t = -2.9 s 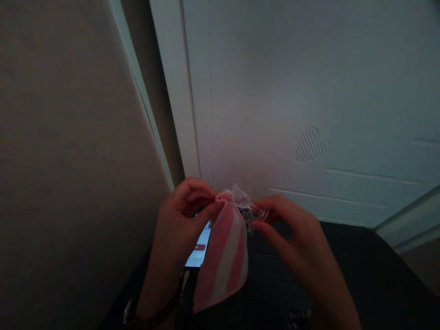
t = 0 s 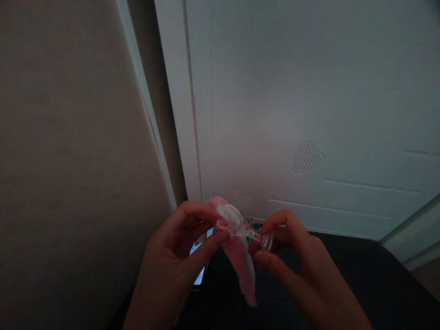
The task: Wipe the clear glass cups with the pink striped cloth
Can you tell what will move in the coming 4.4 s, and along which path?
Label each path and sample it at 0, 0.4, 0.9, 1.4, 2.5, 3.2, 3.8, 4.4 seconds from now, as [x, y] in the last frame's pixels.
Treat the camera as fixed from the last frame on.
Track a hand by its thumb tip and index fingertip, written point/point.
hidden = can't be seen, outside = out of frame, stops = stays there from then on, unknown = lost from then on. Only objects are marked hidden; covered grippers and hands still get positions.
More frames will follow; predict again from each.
pink and white striped cloth: [237, 247] [239, 252] [236, 254] [231, 257] [220, 270] [217, 273] [216, 266] [218, 258]
left hand: [228, 229]/[217, 224] [231, 225]/[222, 214] [228, 227]/[217, 217] [230, 224]/[216, 204] [235, 242]/[231, 214] [233, 236]/[229, 215] [221, 226]/[215, 207] [222, 221]/[216, 208]
right hand: [253, 250]/[259, 243] [260, 246]/[261, 242] [258, 253]/[255, 242] [260, 251]/[255, 240] [260, 248]/[254, 236] [262, 242]/[257, 227] [257, 245]/[254, 237] [260, 245]/[257, 241]

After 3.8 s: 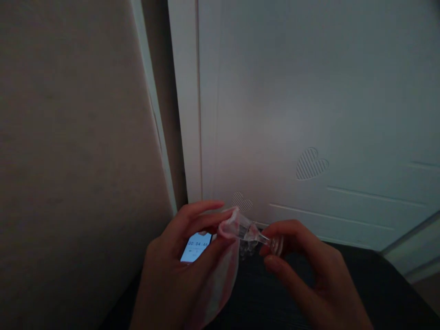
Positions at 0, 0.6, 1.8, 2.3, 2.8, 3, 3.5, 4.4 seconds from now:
pink and white striped cloth: [221, 275] [222, 266] [237, 262] [235, 256] [227, 262] [231, 263] [232, 260] [237, 268]
left hand: [226, 231]/[220, 211] [227, 227]/[221, 212] [228, 232]/[223, 219] [227, 235]/[224, 227] [218, 234]/[220, 231] [222, 235]/[224, 229] [221, 237]/[222, 230] [227, 242]/[221, 233]
right hand: [263, 254]/[261, 246] [267, 254]/[263, 250] [260, 255]/[256, 243] [263, 251]/[256, 236] [264, 251]/[249, 241] [268, 252]/[256, 241] [266, 252]/[256, 239] [272, 255]/[268, 235]

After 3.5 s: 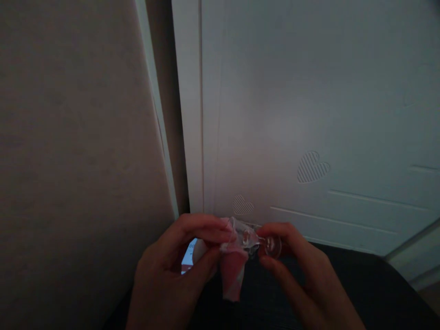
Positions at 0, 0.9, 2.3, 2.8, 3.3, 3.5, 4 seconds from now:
pink and white striped cloth: [232, 264] [236, 272] [241, 272] [237, 269] [243, 265] [241, 271] [243, 274]
left hand: [221, 240]/[222, 234] [226, 246]/[220, 237] [235, 240]/[232, 243] [223, 238]/[225, 238] [232, 239]/[235, 228] [232, 240]/[234, 225] [233, 239]/[236, 235]
right hand: [265, 256]/[255, 243] [271, 259]/[267, 239] [263, 253]/[256, 235] [266, 246]/[250, 246] [269, 250]/[264, 232] [269, 251]/[264, 233] [270, 250]/[261, 237]

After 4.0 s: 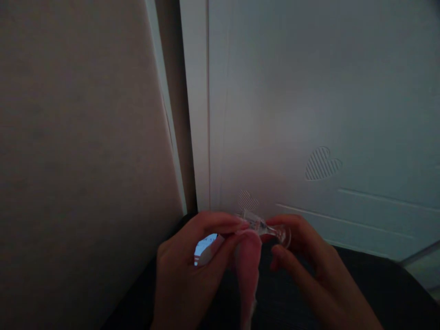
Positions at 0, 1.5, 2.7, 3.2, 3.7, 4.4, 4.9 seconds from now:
pink and white striped cloth: [246, 264] [233, 251] [237, 251] [231, 250] [230, 265] [238, 268] [232, 261]
small clear stemmed glass: [263, 226] [270, 252] [266, 244] [267, 231] [262, 234] [257, 232] [243, 220]
left hand: [237, 230]/[240, 226] [221, 214]/[221, 218] [243, 230]/[239, 212] [234, 224]/[235, 210] [238, 231]/[233, 207] [235, 228]/[226, 213] [225, 218]/[215, 209]
right hand: [274, 243]/[266, 230] [301, 276]/[288, 277] [288, 262]/[273, 275] [271, 268]/[275, 243] [266, 272]/[271, 250] [268, 261]/[269, 235] [260, 244]/[257, 221]

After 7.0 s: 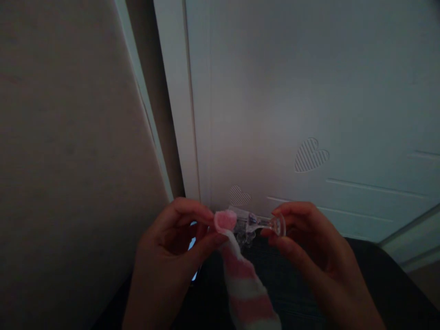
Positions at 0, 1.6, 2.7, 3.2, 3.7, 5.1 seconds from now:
pink and white striped cloth: [242, 277] [181, 246] [190, 271] [185, 261] [185, 269] [219, 246]
small clear stemmed glass: [252, 222] [280, 217] [290, 220] [290, 220] [255, 237] [251, 219]
left hand: [225, 226]/[209, 223] [168, 213]/[175, 213] [181, 220]/[195, 217] [165, 212]/[174, 204] [182, 216]/[186, 211] [200, 217]/[209, 202]
right hand: [273, 235]/[276, 218] [302, 230]/[301, 216] [310, 233]/[310, 215] [315, 234]/[315, 218] [277, 249]/[276, 233] [266, 240]/[266, 230]

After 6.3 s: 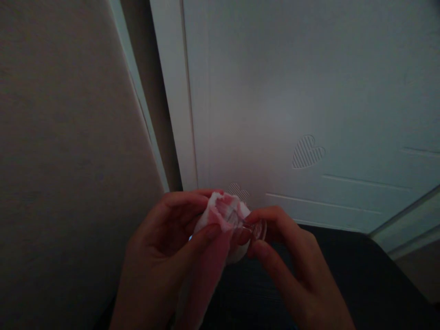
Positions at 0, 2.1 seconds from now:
small clear stemmed glass: [242, 221] [246, 235]
left hand: [221, 222]/[211, 206] [234, 232]/[238, 210]
right hand: [253, 244]/[245, 227] [267, 262]/[258, 253]

